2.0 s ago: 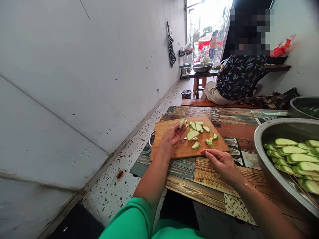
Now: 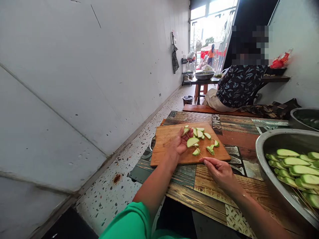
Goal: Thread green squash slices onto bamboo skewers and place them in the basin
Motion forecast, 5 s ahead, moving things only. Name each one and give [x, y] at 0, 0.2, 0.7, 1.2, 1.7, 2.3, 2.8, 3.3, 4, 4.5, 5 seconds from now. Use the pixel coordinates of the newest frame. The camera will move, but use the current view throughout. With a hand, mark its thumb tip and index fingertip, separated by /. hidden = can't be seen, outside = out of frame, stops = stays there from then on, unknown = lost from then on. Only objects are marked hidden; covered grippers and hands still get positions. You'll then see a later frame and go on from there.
bamboo skewer: [198, 149] [197, 150] [198, 151] [203, 147] [203, 149] [204, 147] [208, 146] [215, 141] [199, 147] stops
large half-moon squash slice: [192, 141] [193, 142] [194, 142] [199, 138] [200, 140] [207, 151] [210, 150] [217, 146] [205, 154] stops
long green squash slice: [186, 131] [188, 130] [190, 132] [193, 132] [195, 134] [202, 134] [207, 139] [214, 136] [199, 146] stops
narrow green squash slice: hidden hidden hidden hidden hidden hidden hidden [194, 145] [187, 129] stops
left hand: [184, 128]/[188, 128] [185, 129]/[188, 129] [189, 129]/[190, 131] [195, 131]/[199, 133] [199, 135]/[199, 137] [195, 130]/[199, 133] [204, 134]/[207, 135] [196, 146]/[194, 143] [186, 132]/[184, 131] stops
right hand: [203, 161]/[198, 162] [204, 162]/[199, 163] [204, 162]/[200, 164] [207, 158]/[202, 157] [207, 159]/[201, 160] [209, 156]/[205, 163] [212, 155]/[206, 158] [218, 151]/[212, 153] [208, 160]/[203, 165] stops

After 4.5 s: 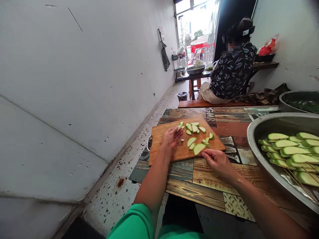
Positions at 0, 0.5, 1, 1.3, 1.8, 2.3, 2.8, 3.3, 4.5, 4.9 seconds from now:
bamboo skewer: [192, 142] [192, 142] [193, 142] [193, 143] [198, 140] [206, 134] [203, 136] [201, 137] [192, 144] [192, 144]
large half-moon squash slice: [199, 149] [199, 149] [200, 150] [199, 150] [202, 144] [210, 139] [207, 141] [206, 141] [199, 149] [198, 150]
long green squash slice: [191, 141] [192, 141] [192, 142] [192, 142] [195, 136] [204, 130] [200, 132] [199, 133] [191, 142] [190, 142]
narrow green squash slice: [180, 125] [181, 127] [182, 128] [180, 128] [193, 132] [202, 126] [199, 128] [197, 130] [188, 139] [187, 139]
small green squash wedge: [192, 147] [192, 147] [192, 147] [192, 147] [192, 147] [192, 143] [191, 144] [180, 128] stops
left hand: [179, 127]/[179, 127] [179, 128]/[179, 128] [181, 129]/[181, 129] [185, 130]/[183, 129] [192, 130]/[191, 133] [192, 144]/[195, 142] [192, 147]/[195, 145] [190, 137]/[190, 131] [178, 128]/[177, 127] [178, 127]/[178, 127]
right hand: [202, 153]/[198, 157] [202, 153]/[198, 157] [202, 154]/[200, 160] [202, 154]/[199, 160] [205, 149]/[202, 153] [211, 145]/[206, 148] [209, 146]/[205, 150] [208, 148]/[204, 151] [202, 154]/[199, 159] [202, 154]/[200, 160]

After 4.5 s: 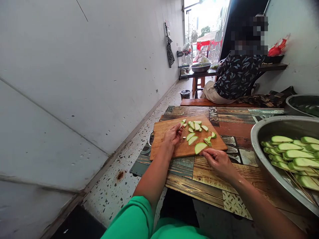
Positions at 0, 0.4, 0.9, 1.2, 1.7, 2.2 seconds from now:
left hand: [180, 125]/[180, 125] [181, 125]/[180, 125] [184, 125]/[181, 126] [184, 125]/[182, 127] [187, 126]/[183, 127] [189, 126]/[184, 128]

